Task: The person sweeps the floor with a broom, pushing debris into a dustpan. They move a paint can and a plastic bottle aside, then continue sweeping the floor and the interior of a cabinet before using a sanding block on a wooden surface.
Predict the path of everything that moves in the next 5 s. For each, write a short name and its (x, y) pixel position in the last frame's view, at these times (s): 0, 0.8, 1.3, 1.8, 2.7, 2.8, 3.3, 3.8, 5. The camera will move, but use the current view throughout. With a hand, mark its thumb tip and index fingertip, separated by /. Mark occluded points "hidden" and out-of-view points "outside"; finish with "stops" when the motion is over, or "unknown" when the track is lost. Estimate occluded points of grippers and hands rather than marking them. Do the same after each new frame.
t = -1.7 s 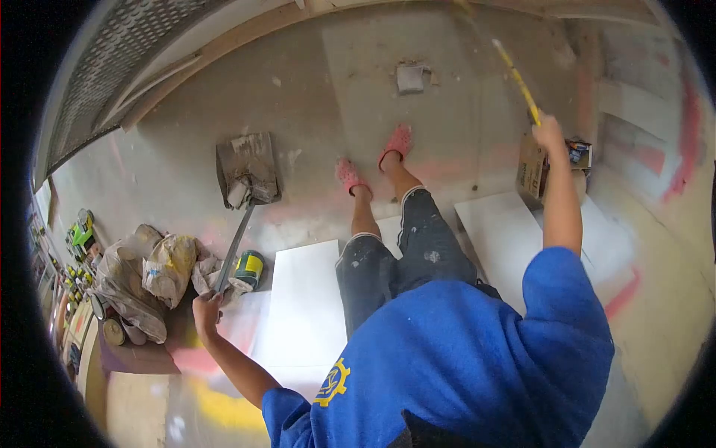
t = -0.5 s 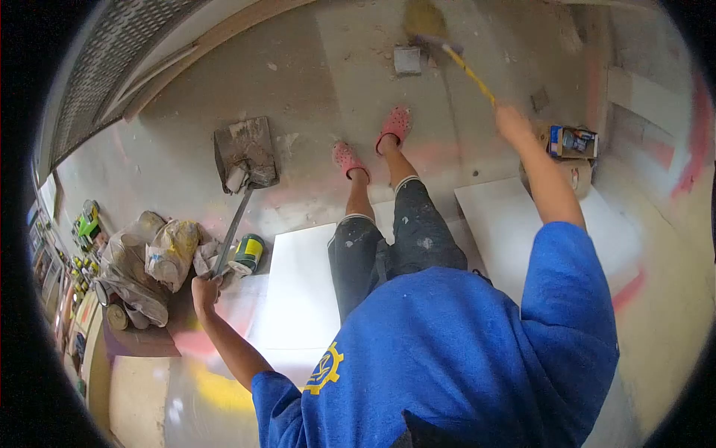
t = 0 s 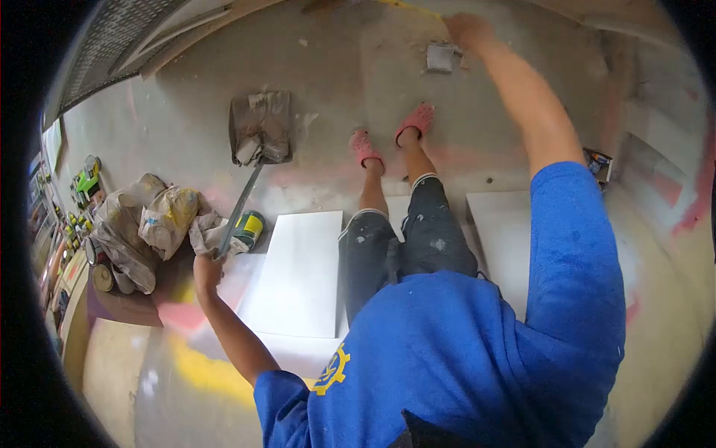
yellow-handled broom: (386, 3) (478, 48) (577, 115) (518, 115) (498, 110) (475, 104) (485, 85) (435, 136) (690, 183)
long-handled metal dustpan: (261, 131) (319, 99) (459, 79) (500, 94) (395, 108) (391, 107) (373, 103) (378, 90) (703, 155)
square gray-white paper scrap: (440, 57) (451, 69) (497, 84) (489, 95) (397, 110) (393, 112) (383, 109) (388, 103) (670, 139)
left hand: (225, 257)/(220, 250) (232, 231)/(228, 218) (319, 121)/(321, 118) (442, 81)/(434, 76) (324, 103)/(319, 99) (328, 103)/(323, 98) (325, 116)/(315, 113) (319, 111)/(312, 107) unknown
right hand: (461, 35)/(453, 28) (536, 91)/(532, 86) (579, 192)/(582, 180) (507, 177)/(505, 172) (477, 155)/(480, 152) (462, 160)/(465, 155) (486, 165)/(488, 155) (466, 236)/(465, 216) (673, 237)/(672, 227)

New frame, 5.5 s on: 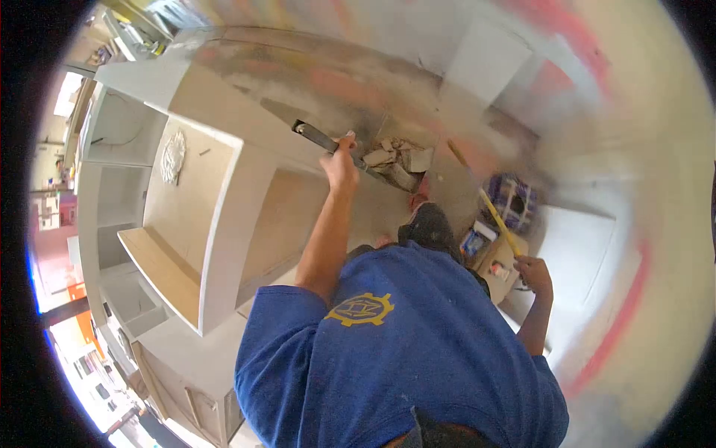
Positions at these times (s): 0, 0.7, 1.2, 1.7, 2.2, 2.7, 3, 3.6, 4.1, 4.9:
yellow-handled broom: (488, 203) (390, 38) (303, 8) outside (178, 6) (162, 9) (150, 19) (114, 50) (104, 69) (87, 90)
long-handled metal dustpan: (397, 159) (308, 1) outside (173, 5) (144, 23) (131, 23) (122, 33) (100, 61) (82, 89) (70, 110)
square gray-white paper scrap: (420, 160) outside outside outside (147, 19) (134, 19) (125, 29) (102, 57) (84, 86) (71, 108)
left hand: (349, 136)/(346, 142) (267, 10)/(266, 15) (196, 9)/(197, 12) (158, 13)/(158, 15) (133, 29)/(134, 30) (120, 32)/(121, 33) (112, 43)/(113, 44) (90, 74)/(90, 74) (74, 100)/(76, 100) (55, 122)/(56, 124)
right hand: (516, 264)/(515, 259) (434, 41)/(440, 47) outside/(342, 1) outside outside (163, 2)/(166, 1) (150, 12)/(154, 10) (116, 43)/(117, 42) (103, 68)/(104, 67) (86, 89)/(86, 89)

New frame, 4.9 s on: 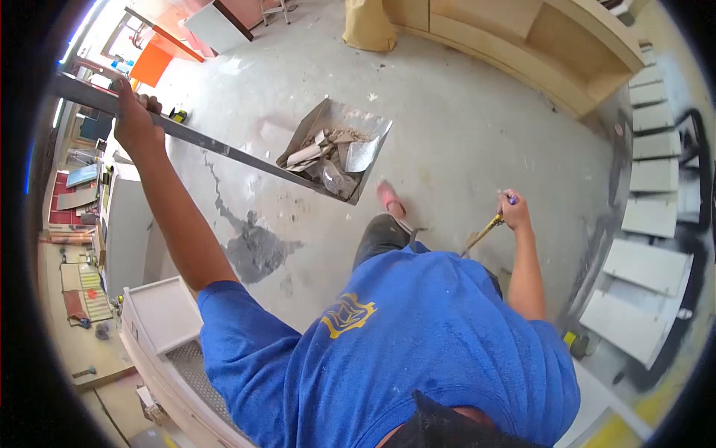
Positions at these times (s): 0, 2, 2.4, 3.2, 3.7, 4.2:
yellow-handled broom: (483, 233) hidden hidden (430, 50) (381, 205) (340, 331)
long-handled metal dustpan: (335, 151) hidden hidden outside (516, 160) (363, 384)

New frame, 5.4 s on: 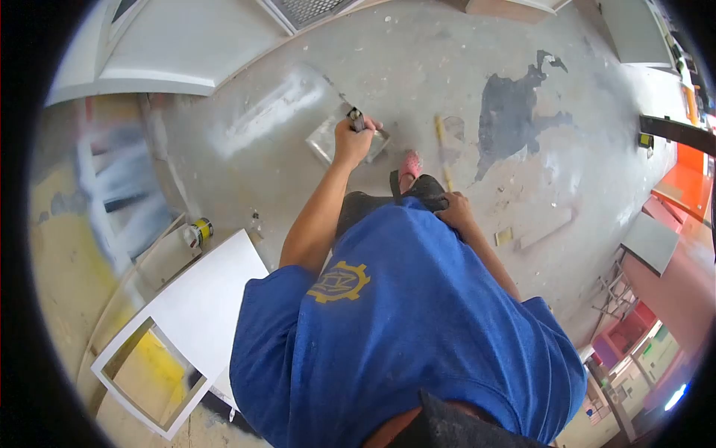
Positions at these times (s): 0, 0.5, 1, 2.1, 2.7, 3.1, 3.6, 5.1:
yellow-handled broom: (446, 168) (464, 90) (387, 11) (251, 84) (232, 109) (225, 89) (196, 103) (116, 112)
long-handled metal dustpan: (347, 139) (338, 18) (262, 63) (221, 188) (213, 202) (196, 192) (153, 182) (87, 163)
left hand: (374, 128)/(373, 129) (351, 29)/(351, 28) (253, 122)/(248, 122) (217, 238)/(220, 243) (224, 234)/(221, 240) (196, 236)/(191, 242) (150, 225)/(143, 229) (83, 185)/(82, 186)
right hand: (440, 207)/(446, 194) (487, 147)/(490, 143) (381, 36)/(379, 39) (263, 110)/(263, 109) (255, 133)/(256, 126) (237, 114)/(238, 113) (211, 117)/(213, 112) (129, 116)/(132, 114)

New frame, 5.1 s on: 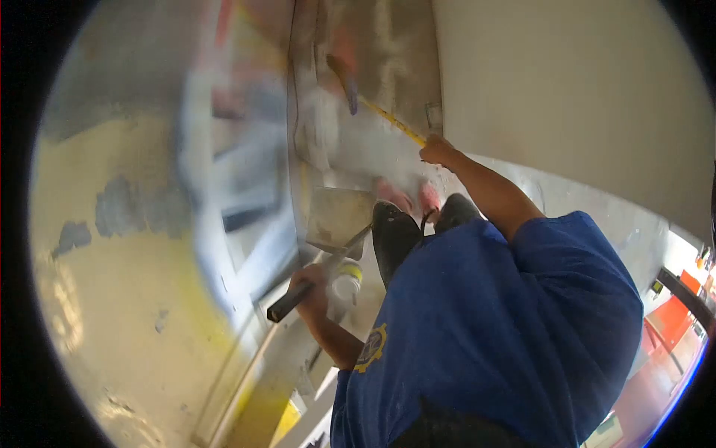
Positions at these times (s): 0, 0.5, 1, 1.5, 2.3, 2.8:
yellow-handled broom: (371, 108) (382, 24) (420, 31) (406, 13) outside (408, 14)
long-handled metal dustpan: (339, 221) (257, 48) outside outside outside hidden
left hand: (319, 274)/(317, 279) (234, 99)/(226, 100) outside outside outside unknown
right hand: (425, 157)/(431, 157) (417, 76)/(426, 81) (439, 93)/(443, 93) (432, 54)/(437, 63) (467, 52)/(473, 58) (441, 74)/(451, 90)

